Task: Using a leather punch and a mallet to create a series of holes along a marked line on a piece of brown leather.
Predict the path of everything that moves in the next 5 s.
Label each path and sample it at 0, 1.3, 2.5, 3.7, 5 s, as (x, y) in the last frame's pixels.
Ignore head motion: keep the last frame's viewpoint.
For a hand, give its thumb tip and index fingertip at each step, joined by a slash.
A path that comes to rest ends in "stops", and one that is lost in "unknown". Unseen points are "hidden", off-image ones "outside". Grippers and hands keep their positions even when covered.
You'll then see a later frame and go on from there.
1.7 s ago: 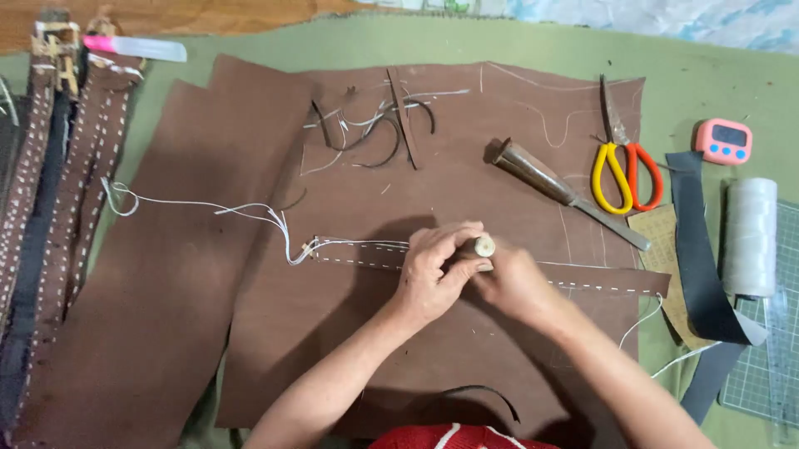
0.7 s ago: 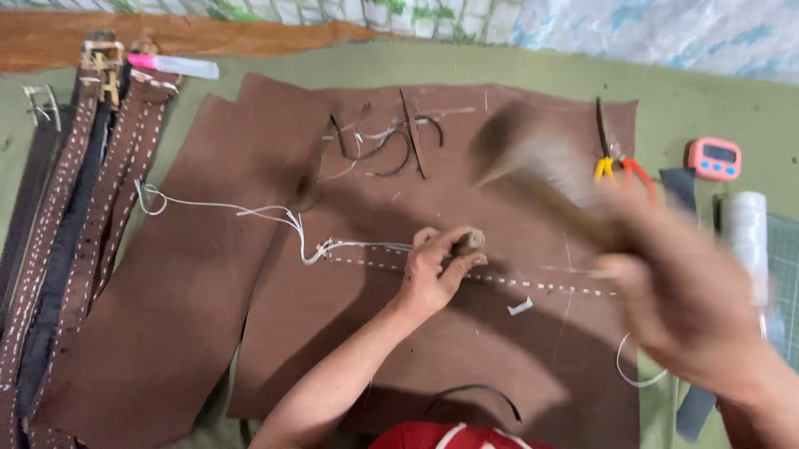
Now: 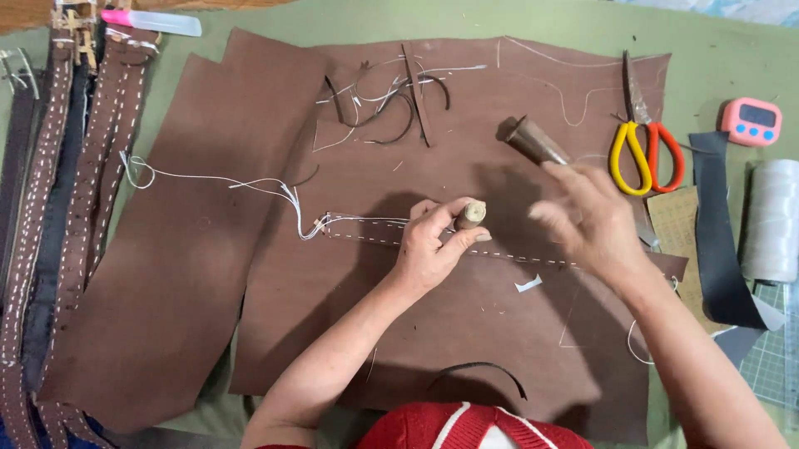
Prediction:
awl with a light wooden handle: (471, 216) (505, 254) (534, 234) (477, 224) (479, 228)
heavy chisel with a thick dark handle: (574, 178) (576, 178) (576, 178) (576, 178) (554, 228)
left hand: (484, 235)/(474, 206) (460, 250)/(459, 236) (462, 246)/(456, 231) (477, 237)/(470, 195) (494, 235)/(478, 233)
right hand: (532, 209)/(545, 165) (493, 267)/(500, 249) (549, 232)/(553, 221) (464, 240)/(474, 216) (529, 249)/(537, 184)

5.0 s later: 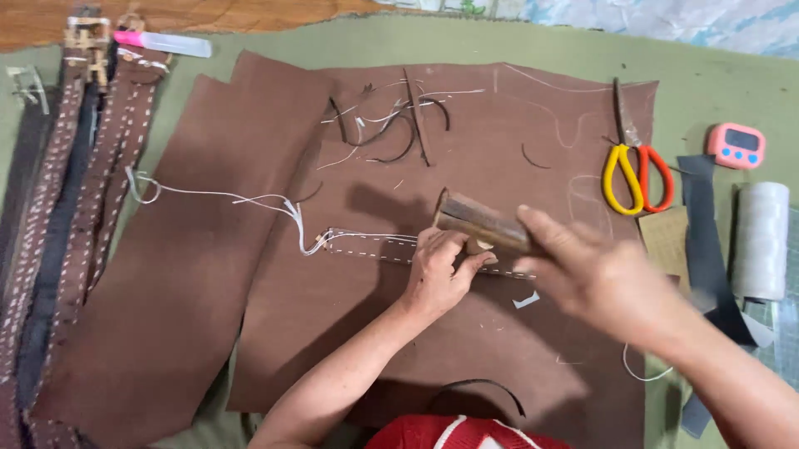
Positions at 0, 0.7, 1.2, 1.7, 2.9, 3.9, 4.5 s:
awl with a light wooden handle: (477, 248) (484, 252) (522, 264) (537, 266) (534, 260) (484, 243) (482, 239)
heavy chisel with a thick dark handle: (549, 249) (564, 201) (564, 201) (564, 201) (564, 201) (564, 199) (677, 219)
left hand: (492, 256)/(476, 253) (480, 262)/(474, 240) (466, 272)/(461, 255) (466, 272)/(461, 254) (466, 272)/(459, 251) (497, 257)/(485, 234) (490, 257)/(483, 238)
right hand: (525, 270)/(533, 207) (466, 269)/(482, 239) (509, 275)/(519, 253) (534, 274)/(543, 266) (535, 258)/(542, 250) (541, 203)/(554, 171) (629, 262)/(631, 199)

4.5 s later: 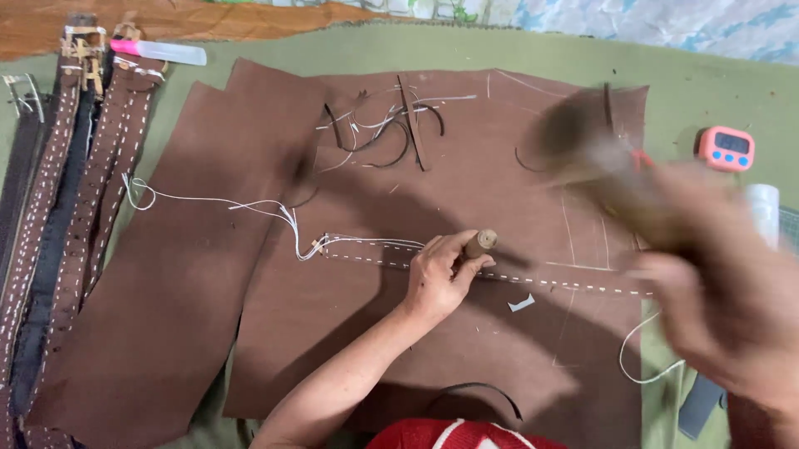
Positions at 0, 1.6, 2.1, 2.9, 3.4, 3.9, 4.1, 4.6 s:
awl with a light wooden handle: (479, 244) (472, 241) (473, 250) (524, 275) (489, 325) (529, 265) (527, 271) (518, 276)
heavy chisel with a thick dark handle: (668, 224) (551, 207) stops
left hand: (488, 263)/(480, 244) (484, 256)/(471, 235) (487, 263)/(476, 247) (465, 278)/(459, 259) stops

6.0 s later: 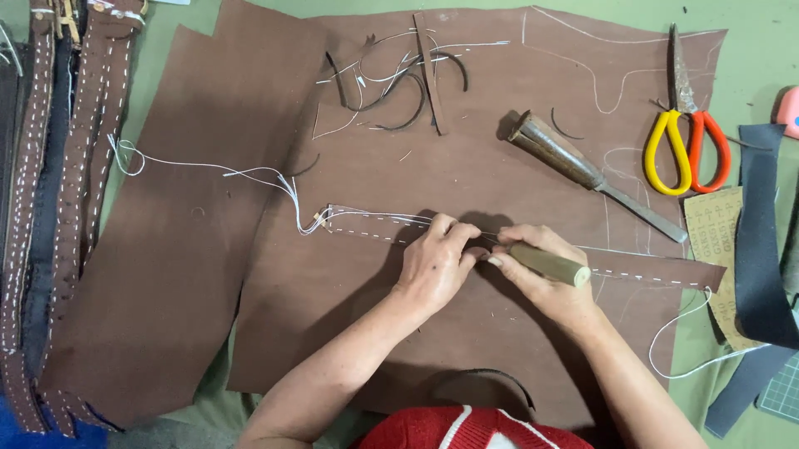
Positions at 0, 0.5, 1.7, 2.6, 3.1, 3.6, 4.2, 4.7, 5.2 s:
awl with a light wooden handle: (537, 258) (556, 225) (549, 205) (610, 183) (565, 224) (567, 225) (534, 234) (502, 243) (509, 243)
left hand: (475, 253)/(474, 235) (481, 255)/(476, 234) (481, 264)/(488, 247) (470, 264)/(485, 243) (481, 263)/(488, 246) (482, 262)/(487, 245) (476, 264)/(481, 255) (573, 209)/(550, 238) (551, 184)/(540, 232)
right hand: (492, 259)/(504, 234) (515, 224)/(525, 217) (539, 202)/(545, 190) (598, 194)/(626, 165) (571, 218)/(579, 208) (570, 217)/(579, 209) (504, 238)/(530, 213) (481, 254)/(501, 252) (483, 261)/(487, 237)

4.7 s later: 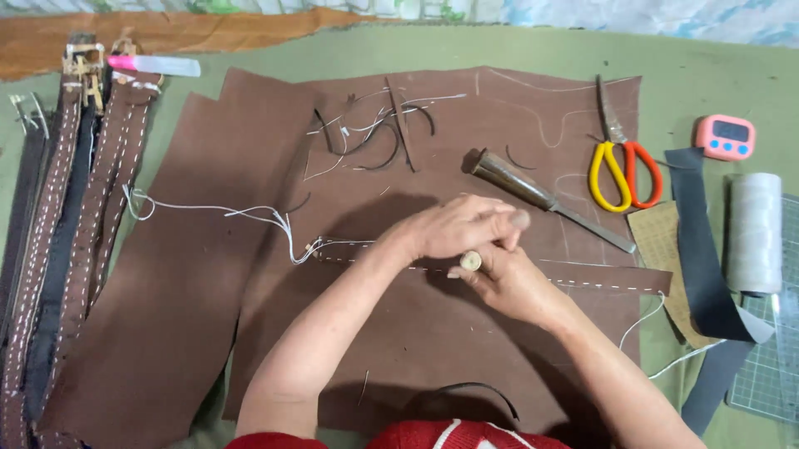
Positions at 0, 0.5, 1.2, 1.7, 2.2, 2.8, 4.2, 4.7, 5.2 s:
awl with a light wooden handle: (472, 259) (478, 259) (482, 243) (472, 243) (480, 246) (485, 248) (514, 251) (509, 260) (516, 256)
heavy chisel with a thick dark handle: (549, 202) (549, 202) (549, 202) (552, 200) (558, 255) (569, 240) (546, 207) stops
left hand: (517, 222)/(507, 250) (505, 206)/(502, 248) (497, 274)/(495, 208) (501, 255)/(495, 242) (506, 257)/(508, 244) (505, 258)/(500, 247) (464, 270)/(463, 255) stops
right hand: (454, 271)/(472, 267) (457, 277)/(459, 256) (460, 263)/(470, 251) (526, 205)/(537, 173) (517, 285)/(509, 224) (507, 298)/(533, 223) (505, 247)/(530, 234) (498, 268)/(504, 263) (507, 259)/(536, 235)

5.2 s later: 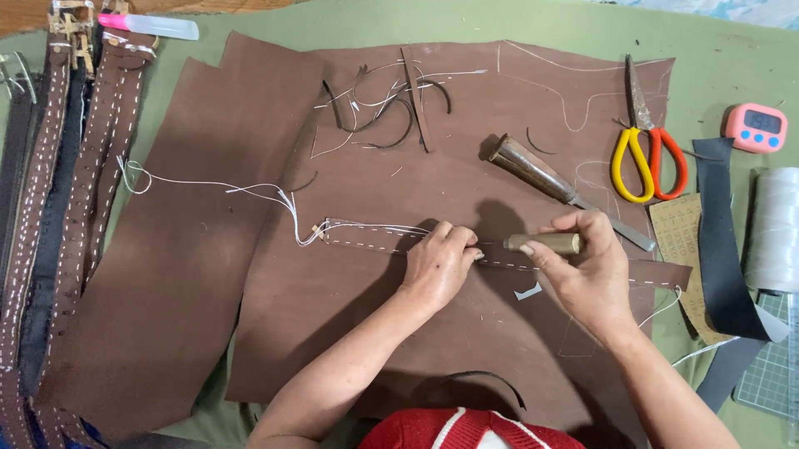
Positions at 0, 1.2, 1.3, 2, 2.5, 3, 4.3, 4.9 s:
awl with a light wooden handle: (533, 244) (527, 260) (529, 254) (546, 256) (539, 256) (544, 241) (542, 260) (516, 289)
right hand: (523, 247)/(555, 223) (516, 279)/(531, 259) (513, 265)/(532, 249) (538, 268)/(553, 253) (517, 266)/(531, 242) (529, 240)/(539, 228) (549, 279)/(549, 255) (524, 313)/(513, 271)

